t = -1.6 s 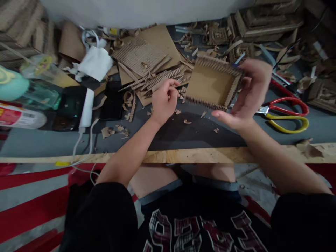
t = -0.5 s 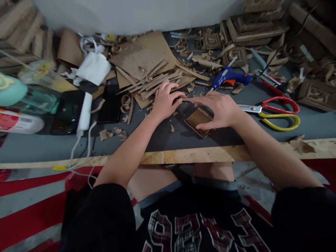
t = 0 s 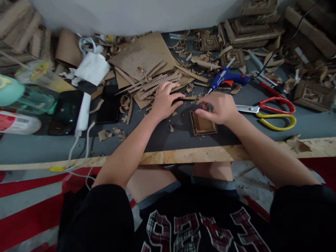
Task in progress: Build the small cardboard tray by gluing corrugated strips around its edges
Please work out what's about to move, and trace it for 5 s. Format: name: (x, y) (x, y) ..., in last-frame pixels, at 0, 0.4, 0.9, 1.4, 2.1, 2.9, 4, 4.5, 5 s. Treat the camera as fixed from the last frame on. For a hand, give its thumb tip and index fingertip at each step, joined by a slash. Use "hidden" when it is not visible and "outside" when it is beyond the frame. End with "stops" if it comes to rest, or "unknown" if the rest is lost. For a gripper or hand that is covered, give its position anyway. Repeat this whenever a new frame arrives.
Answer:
scissors with red and yellow handles: (258, 111) (258, 111) (258, 111) (258, 111) (257, 110) (272, 107) (228, 128) (225, 130) (220, 129)
short corrugated cardboard strip: (189, 98) (190, 96) (193, 99) (195, 91) (173, 91) (190, 98) (198, 102) (200, 105) (196, 101)
left hand: (185, 101)/(183, 98) (186, 97)/(185, 98) (189, 99)/(190, 99) (180, 94)/(180, 82) (176, 86)/(171, 93) (192, 96)/(188, 99) (200, 104)/(199, 107) (199, 96)/(195, 109) (199, 96)/(195, 109)
right hand: (193, 112)/(197, 107) (197, 102)/(195, 95) (201, 97)/(198, 96) (210, 89)/(206, 88) (258, 112)/(266, 105) (265, 114)/(255, 117) (225, 137)/(231, 146) (221, 138)/(226, 146) (216, 138)/(225, 146)

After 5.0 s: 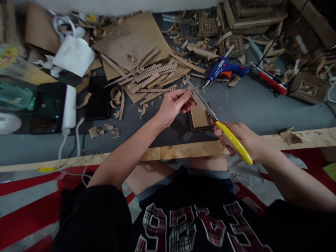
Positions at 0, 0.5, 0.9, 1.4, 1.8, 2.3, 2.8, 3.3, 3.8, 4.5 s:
scissors with red and yellow handles: (218, 124) (219, 125) (218, 126) (245, 105) (253, 101) stops
short corrugated cardboard strip: (193, 94) (192, 97) (195, 102) (189, 98) (192, 95) (189, 86) (193, 89) (193, 89) (196, 89) (190, 94)
left hand: (196, 90)/(192, 103) (196, 88)/(190, 102) (197, 90)/(191, 103) (187, 88)/(185, 88) (188, 86)/(183, 85) (188, 90)/(181, 86) (189, 92)/(186, 87) (189, 89)/(184, 88) (191, 89)/(186, 88) (196, 96)/(192, 94)
right hand: (214, 134)/(222, 141) (213, 135)/(227, 142) (211, 133)/(225, 145) (234, 111)/(255, 115) (262, 93)/(271, 97) (195, 87)/(192, 83) (200, 88)/(197, 82) (200, 90)/(196, 86) (202, 92)/(199, 83) (193, 100)/(193, 97)

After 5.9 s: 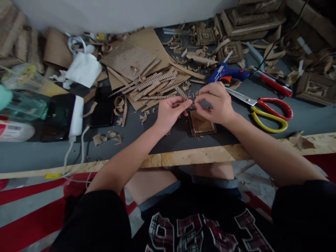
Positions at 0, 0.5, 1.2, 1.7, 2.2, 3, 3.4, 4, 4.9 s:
short corrugated cardboard strip: (183, 95) (184, 96) (185, 91) (189, 92) (195, 92) (195, 96) (193, 95) (192, 95) (203, 107)
left hand: (195, 101)/(190, 103) (194, 103)/(193, 97) (193, 103)/(194, 96) (190, 101)/(186, 92) (193, 103)/(190, 101) (193, 107)/(193, 106) (191, 105)/(190, 101) (188, 104)/(191, 96) (200, 110)/(199, 108)
right hand: (195, 103)/(194, 103) (193, 104)/(194, 104) (197, 100)/(196, 97) (196, 102)/(195, 103) (195, 103)/(193, 104) (198, 108)/(198, 108) (195, 104)/(192, 105) (194, 103)/(190, 103) (208, 97)/(213, 108)

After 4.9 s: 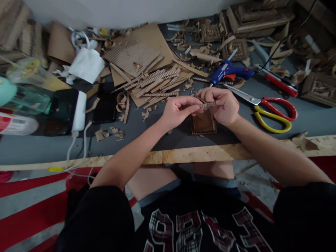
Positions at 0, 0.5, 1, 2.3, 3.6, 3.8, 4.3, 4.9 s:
short corrugated cardboard strip: (206, 105) (192, 95) (193, 89) (201, 108) (195, 93) (194, 102) (191, 101) (194, 97)
left hand: (203, 108)/(202, 106) (198, 107)/(194, 91) (190, 98)/(192, 91) (197, 108)/(197, 107) (197, 99)/(187, 101) (199, 104)/(191, 111) (196, 103)/(185, 109) (195, 102)/(188, 109)
right hand: (213, 95)/(217, 106) (195, 99)/(194, 94) (192, 100)/(190, 97) (205, 96)/(218, 106) (204, 96)/(201, 101) (225, 78)/(215, 90) (192, 102)/(193, 91) (212, 84)/(206, 69)

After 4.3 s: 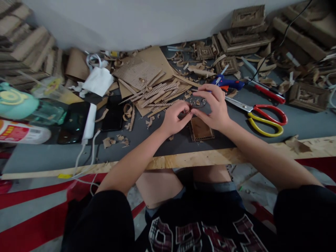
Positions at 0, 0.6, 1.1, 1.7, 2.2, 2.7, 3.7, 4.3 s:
scissors with red and yellow handles: (251, 111) (251, 111) (251, 111) (251, 111) (251, 111) (251, 112) (281, 102) (234, 116)
short corrugated cardboard strip: (190, 109) (192, 106) (188, 108) (190, 100) (188, 99) (184, 98) (187, 98) (179, 96)
left hand: (194, 111)/(185, 116) (194, 110)/(187, 116) (195, 110)/(190, 110) (187, 102)/(183, 99) (192, 107)/(190, 104) (189, 101)/(184, 102) (189, 102)/(188, 101) (187, 97)/(181, 102)
right hand: (191, 110)/(192, 101) (207, 95)/(201, 82) (192, 112)/(192, 109) (193, 111)/(194, 100) (192, 107)/(192, 104) (254, 115)/(260, 105) (274, 107)/(285, 116) (235, 131)/(235, 126)

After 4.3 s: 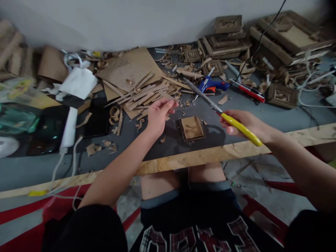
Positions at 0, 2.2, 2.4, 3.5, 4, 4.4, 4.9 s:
scissors with red and yellow handles: (223, 115) (206, 119) (209, 120) (206, 121) (205, 122) stops
short corrugated cardboard strip: (169, 98) (168, 99) (169, 99) (173, 104) stops
left hand: (177, 99)/(172, 103) (175, 100)/(171, 104) (176, 101)/(172, 105) (180, 104)/(175, 109) (179, 103)/(175, 109) (178, 103)/(174, 108) (178, 106)/(173, 110)
right hand: (224, 129)/(224, 125) (206, 131)/(209, 131) (207, 132)/(210, 131) (207, 134)/(208, 132) (203, 131)/(208, 136) (201, 131)/(210, 137) (199, 133)/(210, 134)

